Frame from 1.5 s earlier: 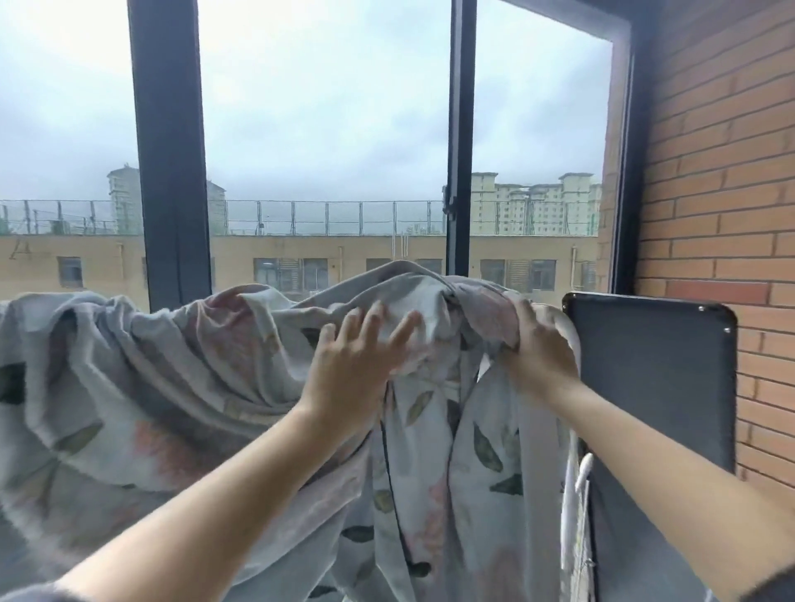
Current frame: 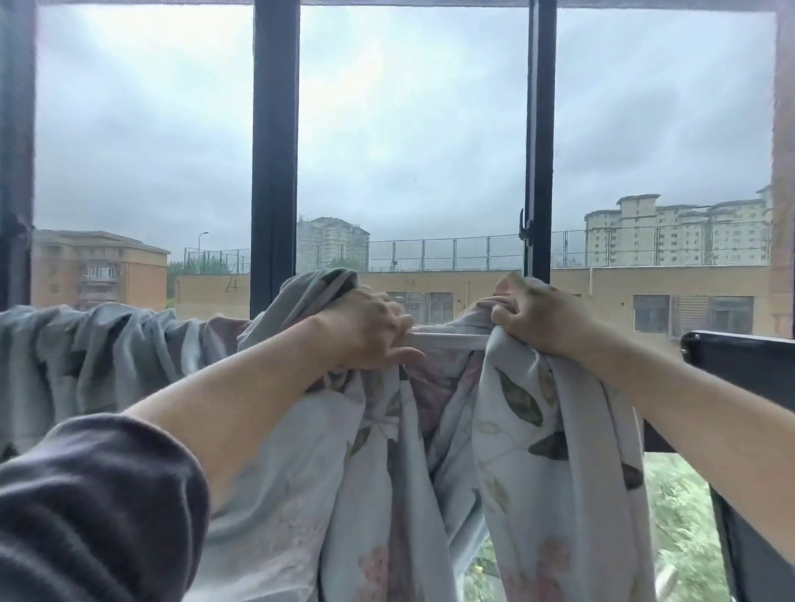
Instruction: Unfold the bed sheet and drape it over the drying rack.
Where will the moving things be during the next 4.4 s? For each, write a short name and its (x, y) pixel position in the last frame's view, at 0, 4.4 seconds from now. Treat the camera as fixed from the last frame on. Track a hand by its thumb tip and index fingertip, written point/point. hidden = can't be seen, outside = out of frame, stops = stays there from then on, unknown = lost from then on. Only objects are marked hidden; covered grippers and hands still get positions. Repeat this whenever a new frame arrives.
floral bed sheet: (360, 447) (222, 478)
left hand: (423, 351)/(392, 335) (321, 459)/(320, 454)
right hand: (494, 307)/(498, 292) (529, 317)/(525, 314)

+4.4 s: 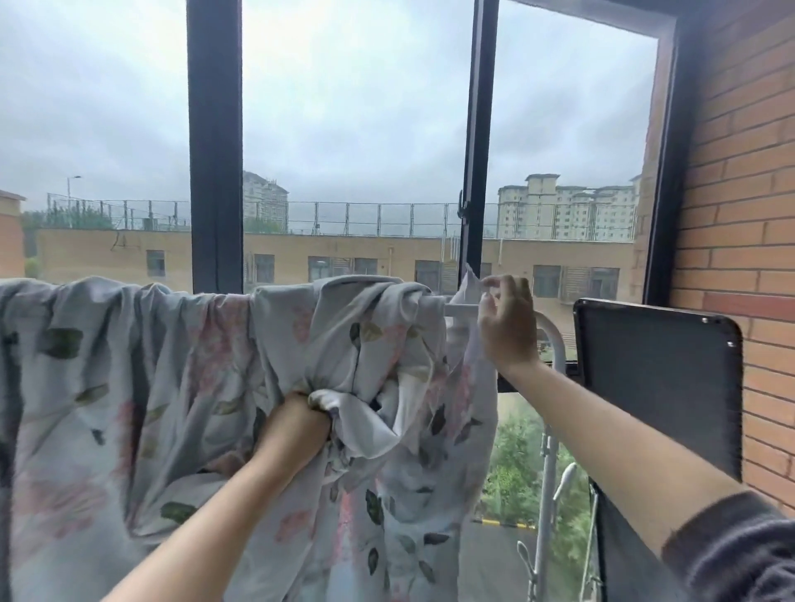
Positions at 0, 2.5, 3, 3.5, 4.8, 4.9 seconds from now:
floral bed sheet: (236, 428) hidden (294, 407) (273, 413) (324, 432) (317, 430)

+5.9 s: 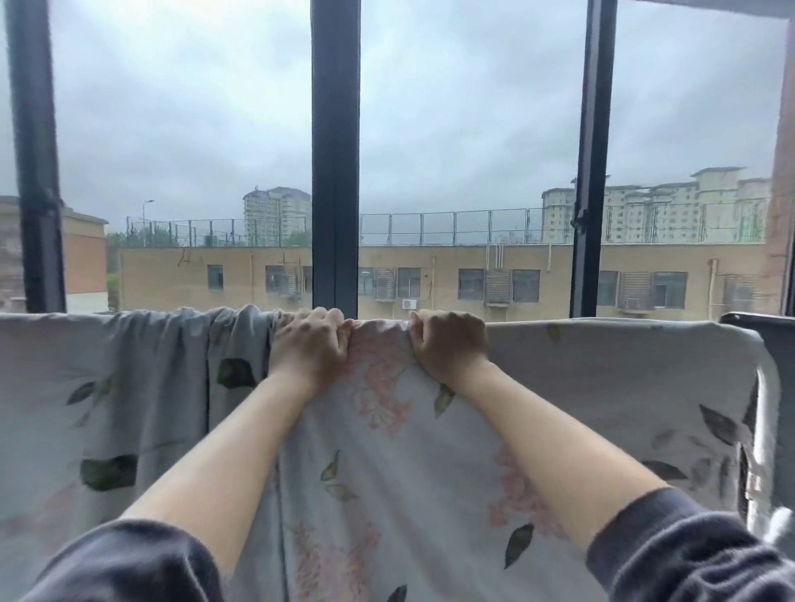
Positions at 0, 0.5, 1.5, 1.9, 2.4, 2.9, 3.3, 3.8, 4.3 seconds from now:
floral bed sheet: (360, 459) (328, 463) (142, 463) (118, 453) (38, 463) outside outside outside outside
left hand: (343, 319)/(335, 332) (229, 306)/(224, 324) (63, 313)/(65, 334) (39, 314)/(49, 331) outside outside outside outside outside
right hand: (414, 312)/(425, 328) (412, 313)/(425, 337) (213, 308)/(232, 338) (108, 302)/(145, 323) outside/(41, 322) outside/(35, 320) outside/(28, 322) outside/(4, 322) outside

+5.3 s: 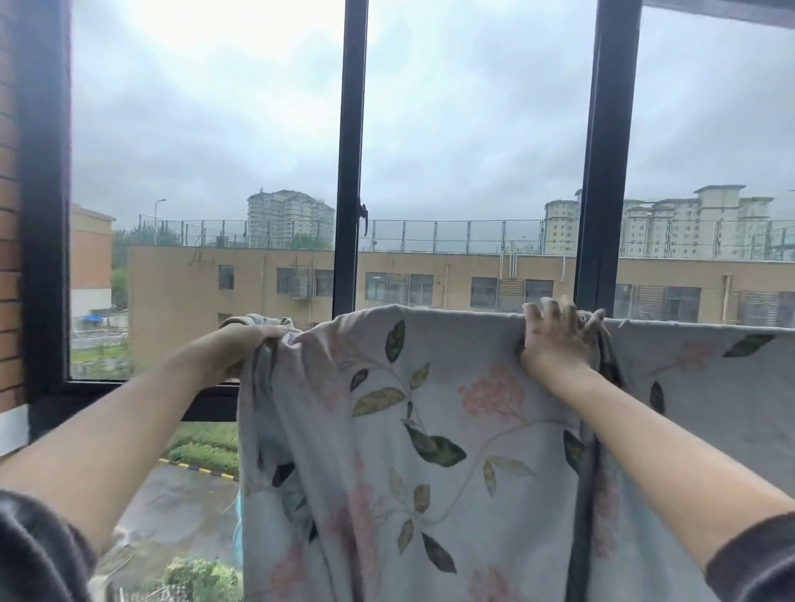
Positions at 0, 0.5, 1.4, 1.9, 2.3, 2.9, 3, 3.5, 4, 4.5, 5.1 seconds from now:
floral bed sheet: (522, 459) (507, 404) (466, 483) (451, 492) (402, 477) (341, 458) (344, 456) (435, 451) (571, 438) (606, 451) (648, 441)
left hand: (293, 333)/(296, 343) (361, 266)/(357, 305) (304, 327)/(314, 366) (277, 291)/(289, 296) unknown
right hand: (539, 339)/(528, 314) (358, 339)/(375, 343) (362, 373)/(370, 389) (326, 394)/(339, 420) (275, 389)/(275, 399) (292, 364)/(287, 335) (295, 358)/(294, 340) (376, 307)/(389, 320) (548, 309)/(550, 326) (675, 311)/(677, 334) (710, 314)/(717, 342)

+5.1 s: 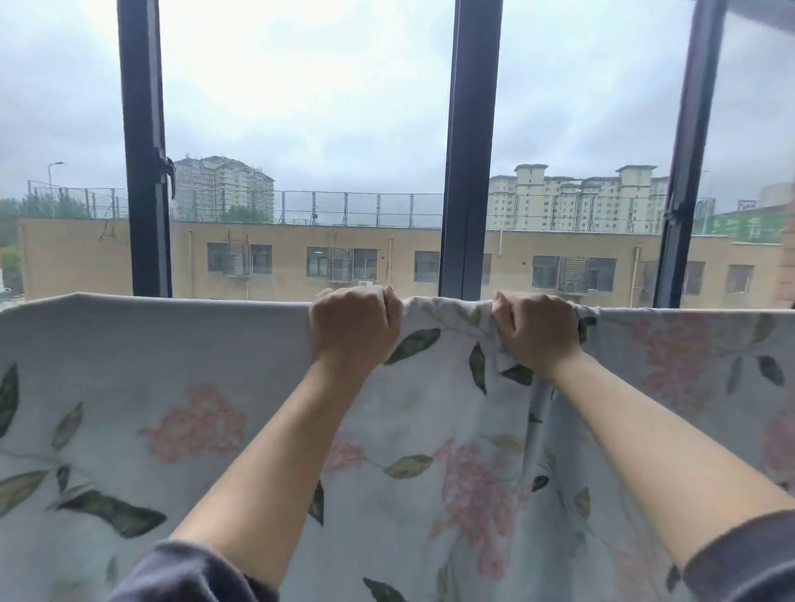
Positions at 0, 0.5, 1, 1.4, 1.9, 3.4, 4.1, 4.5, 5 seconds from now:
floral bed sheet: (416, 453) (472, 460) (583, 456) (616, 448) (632, 440) (720, 431) (751, 433) (790, 449) outside
left hand: (379, 291)/(367, 326) (378, 280)/(363, 317) (585, 298)/(557, 324) (589, 298)/(573, 330) (591, 298)/(571, 330) (701, 304)/(675, 332) (782, 319)/(749, 323) outside outside
right hand: (502, 293)/(513, 325) (621, 297)/(623, 327) (611, 303)/(611, 328) (680, 304)/(678, 327) (761, 297)/(754, 322) outside outside outside outside

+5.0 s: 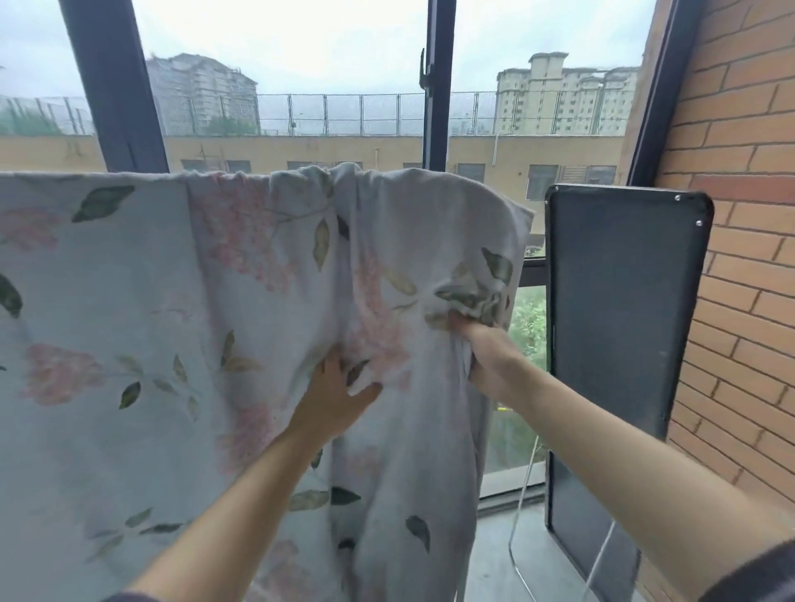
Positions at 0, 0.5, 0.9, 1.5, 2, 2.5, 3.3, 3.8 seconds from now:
floral bed sheet: (242, 391) (262, 390) (246, 348) (235, 327) (223, 325) (203, 329) (295, 333) (372, 329)
left hand: (385, 378)/(344, 344) (317, 269)/(318, 263) (284, 187)/(285, 183) (233, 182)/(222, 198) (167, 165)/(162, 193) (99, 171)/(91, 198) (325, 212)/(313, 178) (531, 249)/(513, 245)
right hand: (441, 313)/(426, 310) (472, 270)/(509, 266) (445, 194)/(462, 176) (421, 178)/(423, 179) (430, 172)/(429, 180) (434, 172)/(433, 190) (543, 222)/(545, 238) (589, 225)/(571, 221)

